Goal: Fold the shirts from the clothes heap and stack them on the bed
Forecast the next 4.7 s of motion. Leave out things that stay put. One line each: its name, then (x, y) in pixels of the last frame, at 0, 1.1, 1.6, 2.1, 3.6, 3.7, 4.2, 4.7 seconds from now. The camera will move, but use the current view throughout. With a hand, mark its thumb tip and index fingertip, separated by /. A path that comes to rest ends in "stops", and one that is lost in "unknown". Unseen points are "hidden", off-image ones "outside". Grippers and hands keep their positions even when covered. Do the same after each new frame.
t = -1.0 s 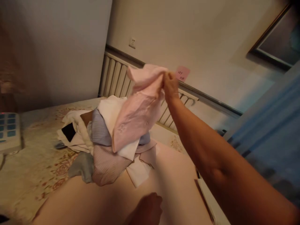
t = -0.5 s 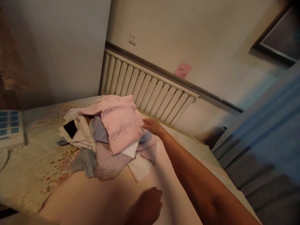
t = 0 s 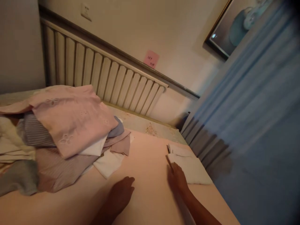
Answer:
white striped shirt: (190, 167) (189, 167) (154, 166) (84, 164) stops
dark plaid shirt: hidden hidden (173, 173) (173, 173) (151, 117) (118, 112) (98, 131) (98, 131)
left hand: (130, 187)/(134, 180) (131, 186)/(133, 179) (131, 188)/(135, 181) (130, 188)/(133, 180) (130, 187)/(134, 180) (130, 187)/(134, 180) (128, 184)/(133, 181) (128, 192)/(132, 188)
right hand: (171, 170)/(170, 164) (183, 164)/(184, 164) unknown

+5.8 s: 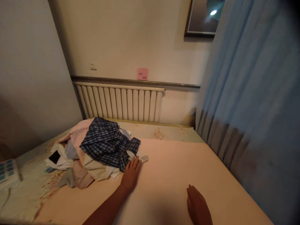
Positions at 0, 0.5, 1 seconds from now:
white striped shirt: (97, 167) (94, 166) (88, 159)
dark plaid shirt: (108, 144) (102, 142) (96, 140)
left hand: (134, 171)/(141, 162) (121, 157)/(126, 151) (115, 151)/(119, 147)

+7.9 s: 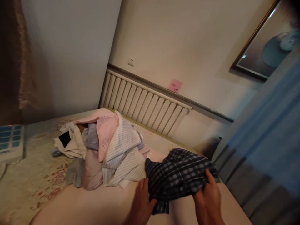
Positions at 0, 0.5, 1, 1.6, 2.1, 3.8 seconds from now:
dark plaid shirt: (180, 175) (196, 187) (216, 204) (179, 196) (178, 199) (175, 201)
left hand: (152, 200)/(148, 179) outside/(169, 196) (163, 200)/(177, 213) (170, 207)/(166, 205) (159, 224)/(164, 214) unknown

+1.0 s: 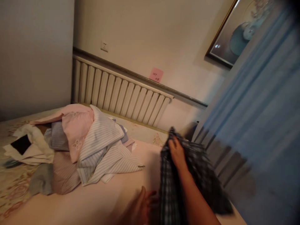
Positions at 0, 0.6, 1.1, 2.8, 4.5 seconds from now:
dark plaid shirt: (190, 178) (162, 178) (162, 181) (160, 184) (153, 176)
left hand: (145, 186)/(158, 194) (151, 191)/(149, 190) (143, 207)/(148, 197) unknown
right hand: (170, 143)/(170, 141) (191, 196)/(191, 196) (191, 207)/(192, 212) (196, 207)/(194, 205) (160, 141)/(161, 141)

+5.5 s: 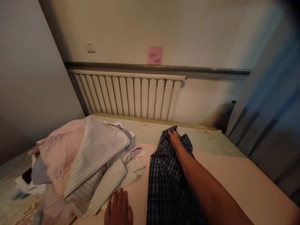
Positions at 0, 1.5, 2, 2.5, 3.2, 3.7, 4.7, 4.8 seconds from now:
dark plaid shirt: hidden (186, 224) outside outside outside outside outside outside
left hand: (126, 207)/(126, 192) outside unknown

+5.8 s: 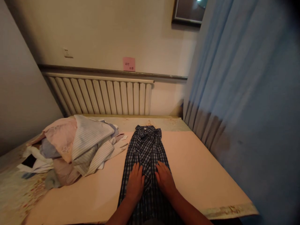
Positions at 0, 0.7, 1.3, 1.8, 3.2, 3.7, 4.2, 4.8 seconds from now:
dark plaid shirt: (148, 169) (148, 169) (148, 169) (148, 169) (150, 189) (149, 174) (148, 165) (148, 163)
left hand: (142, 175)/(142, 166) (146, 175)/(146, 165) (140, 196)/(141, 183) outside unknown
right hand: (158, 172)/(155, 166) (152, 175)/(153, 166) (158, 195)/(155, 182) outside/(187, 222) outside/(187, 224) (192, 206)/(187, 197) (168, 171)/(167, 167) (172, 191)/(163, 186)

